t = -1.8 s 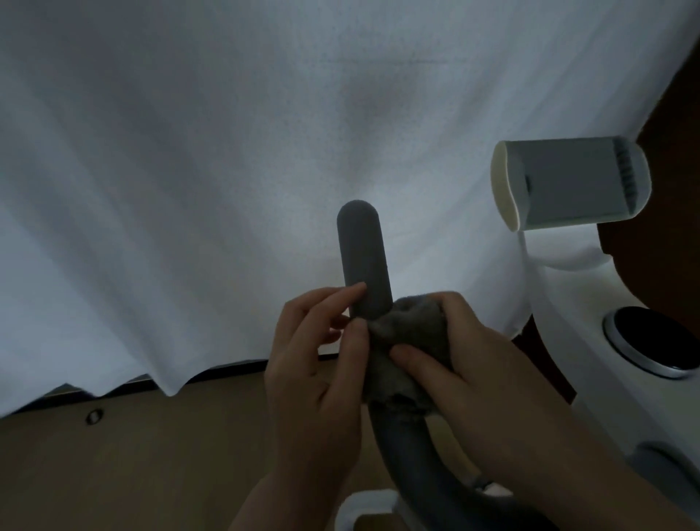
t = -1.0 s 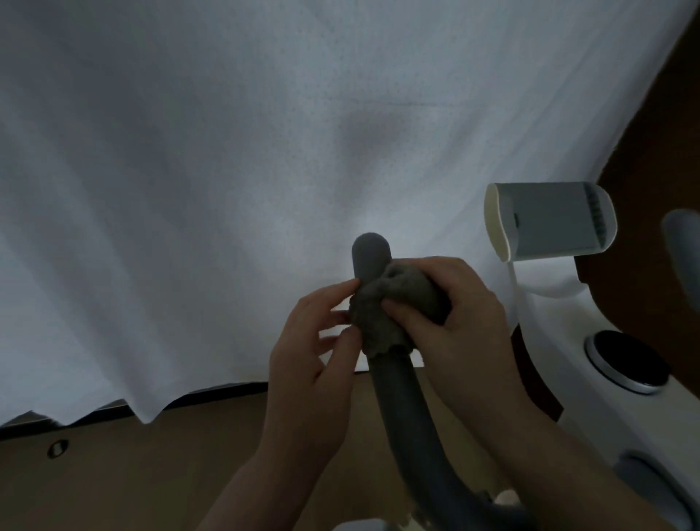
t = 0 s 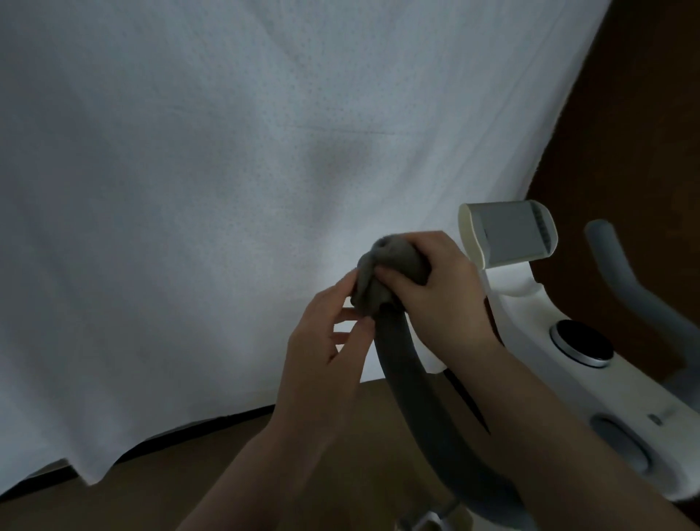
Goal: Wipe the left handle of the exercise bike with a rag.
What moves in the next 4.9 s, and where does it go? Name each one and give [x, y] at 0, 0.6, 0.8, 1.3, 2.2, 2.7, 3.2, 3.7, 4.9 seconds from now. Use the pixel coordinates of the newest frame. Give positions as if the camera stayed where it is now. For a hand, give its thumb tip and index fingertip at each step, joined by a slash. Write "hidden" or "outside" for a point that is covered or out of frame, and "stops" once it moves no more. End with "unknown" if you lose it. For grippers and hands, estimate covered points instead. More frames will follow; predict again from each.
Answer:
gray cleaning rag: [386, 272] [378, 256] [364, 256] [385, 264] [451, 420] [443, 457] [421, 439] [405, 414] [387, 369]
left hand: [364, 311]/[368, 274] [360, 304]/[352, 272] [357, 315]/[358, 286] [392, 336]/[389, 306] [349, 354]/[370, 310] [371, 397]/[381, 325] [381, 422]/[390, 342] [363, 346]/[381, 328] [373, 310]/[393, 297]
right hand: [377, 265]/[385, 250] [374, 248]/[361, 228] [358, 245]/[341, 231] [391, 260]/[390, 236] [440, 409]/[440, 386] [429, 467]/[453, 423] [403, 446]/[440, 419] [397, 399]/[437, 405] [385, 364]/[421, 358]

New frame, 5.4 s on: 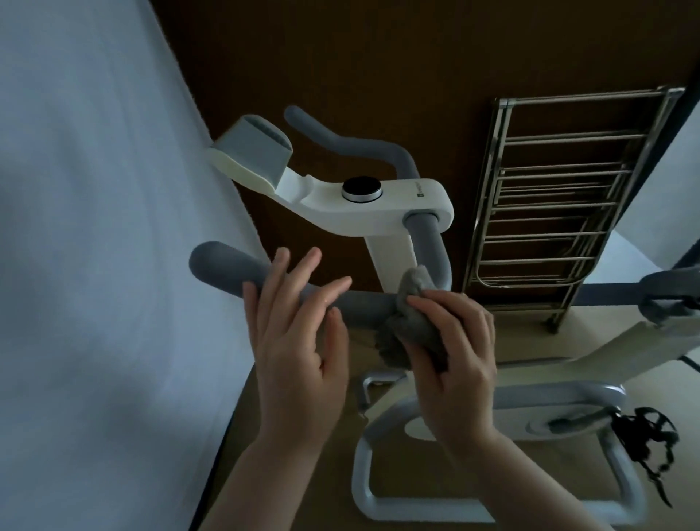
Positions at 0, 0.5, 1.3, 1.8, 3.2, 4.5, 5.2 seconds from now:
gray cleaning rag: [409, 323] [452, 288] [460, 282] [460, 296] [420, 337] [444, 283] [438, 243]
left hand: [331, 304]/[342, 278] [411, 307]/[410, 290] [409, 321]/[410, 286] [453, 305]/[448, 278] [420, 316]/[423, 293] [471, 278]/[464, 257] [443, 254]/[434, 239]
right hand: [404, 326]/[413, 294] [455, 279]/[439, 250] [463, 283]/[462, 256] [466, 292]/[476, 279] [416, 328]/[425, 310] [448, 270]/[441, 261] [440, 232]/[439, 221]

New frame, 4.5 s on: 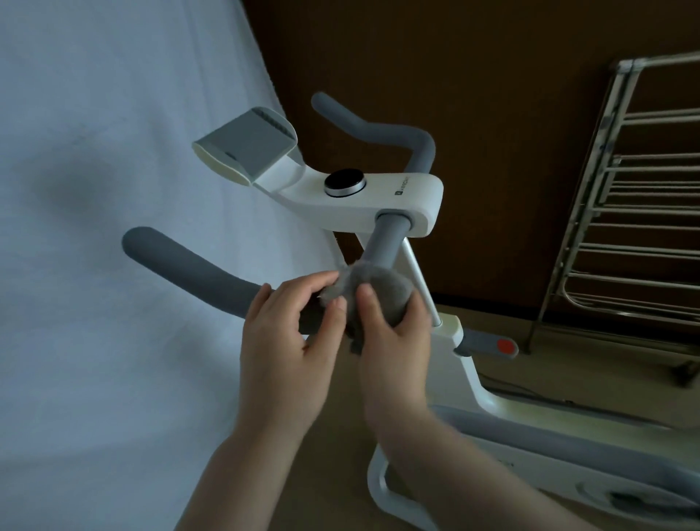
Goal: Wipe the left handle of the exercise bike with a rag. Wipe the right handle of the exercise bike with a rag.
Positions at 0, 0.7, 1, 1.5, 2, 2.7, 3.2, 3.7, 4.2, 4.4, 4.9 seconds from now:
gray cleaning rag: [370, 296] [388, 250] [390, 245] [381, 231] [395, 215] [351, 258] [312, 284] [366, 267] [407, 243] [435, 198] [434, 190]
left hand: [345, 298]/[347, 273] [346, 265]/[353, 247] [357, 263]/[364, 254] [360, 237]/[369, 239] [359, 223]/[360, 227] [295, 314]/[287, 294] [261, 331]/[253, 298] [278, 337]/[257, 290] [362, 285]/[365, 266] [388, 243]/[382, 225] [396, 193]/[381, 179]
right hand: [363, 283]/[384, 271] [384, 239]/[401, 225] [386, 241]/[402, 220] [371, 246]/[371, 208] [394, 227]/[388, 190] [335, 282]/[324, 245] [290, 291]/[290, 265] [355, 273]/[351, 239] [405, 255]/[409, 211] [429, 204]/[440, 169] [433, 195]/[431, 171]

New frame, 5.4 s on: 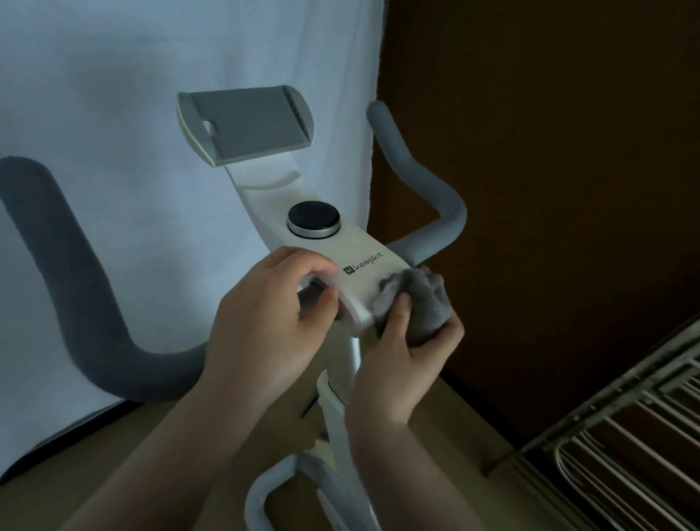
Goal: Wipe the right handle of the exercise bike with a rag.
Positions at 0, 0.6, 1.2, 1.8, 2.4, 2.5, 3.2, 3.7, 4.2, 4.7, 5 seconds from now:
gray cleaning rag: [412, 303] [402, 325] [404, 299] [366, 288] [326, 304] [321, 295] [261, 328] [244, 336] [206, 352] [328, 272] [319, 257]
left hand: [335, 291]/[334, 272] [345, 310]/[352, 282] [349, 311]/[362, 276] [328, 270]/[326, 239] [278, 301]/[268, 321] [263, 316]/[254, 332] [147, 352]/[188, 353] [90, 382]/[140, 340] [101, 380]/[153, 356] [249, 299]/[271, 268] [289, 274]/[303, 254]
right hand: [404, 297]/[429, 293] [383, 324]/[421, 313] [392, 296]/[418, 280] [347, 277]/[356, 249] [315, 309]/[315, 285] [306, 294]/[317, 274] [235, 332]/[264, 297] [215, 343]/[260, 297] [182, 361]/[206, 314] [310, 280]/[323, 252] [294, 267]/[316, 247]

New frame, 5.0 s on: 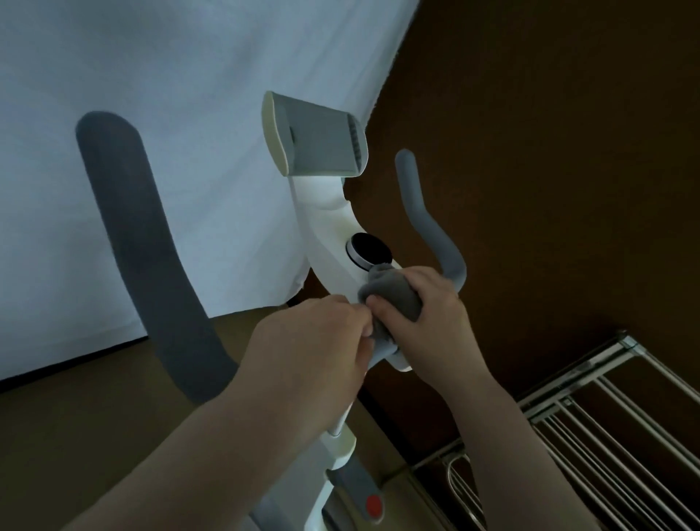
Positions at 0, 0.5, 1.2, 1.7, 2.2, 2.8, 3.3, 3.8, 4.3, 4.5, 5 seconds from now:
gray cleaning rag: [390, 296] [415, 296] [368, 335] [310, 389] [280, 391] [268, 391] [252, 393] [237, 394] [344, 389] [333, 383] [386, 348]
left hand: [386, 312]/[385, 292] [405, 299]/[385, 295] [349, 354]/[342, 369] [195, 415]/[199, 383] [184, 399]/[173, 356] [153, 387]/[166, 354] [107, 408]/[131, 382] [143, 377]/[165, 332] [255, 407]/[269, 380] [291, 408]/[296, 396] [343, 357]/[343, 359]
right hand: [369, 300]/[382, 284] [401, 295]/[405, 278] [339, 340]/[335, 322] [293, 407]/[283, 357] [249, 407]/[238, 363] [230, 399]/[240, 354] [214, 391]/[235, 360] [207, 410]/[239, 360] [322, 390]/[343, 351] [316, 388]/[329, 348] [363, 351]/[394, 320]

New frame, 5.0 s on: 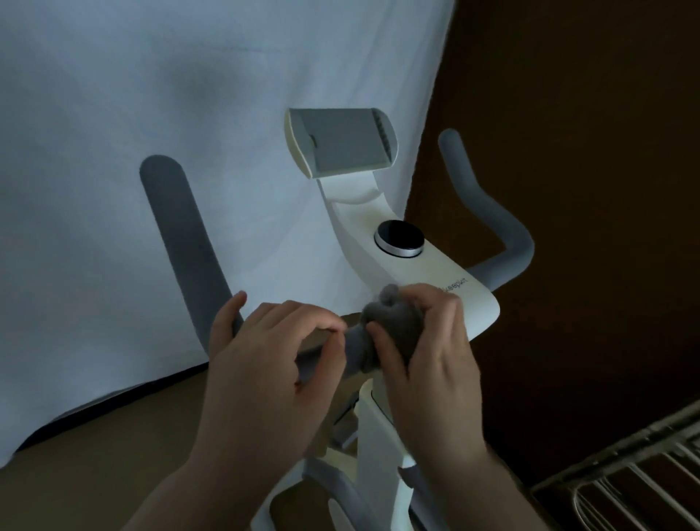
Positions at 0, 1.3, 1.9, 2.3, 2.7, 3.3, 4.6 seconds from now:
gray cleaning rag: [393, 325] [452, 297] [455, 284] [472, 282] [477, 291] [442, 262] [393, 224]
left hand: [338, 332]/[346, 335] [430, 274]/[426, 277] [446, 300]/[436, 287] [444, 295]/[443, 287] [425, 282]/[424, 274] [403, 259]/[398, 257] [411, 249]/[381, 210]
right hand: [369, 328]/[399, 297] [440, 288]/[427, 265] [445, 281]/[445, 251] [462, 280]/[468, 248] [474, 287]/[468, 255] [433, 253]/[428, 240] [377, 222]/[371, 208]

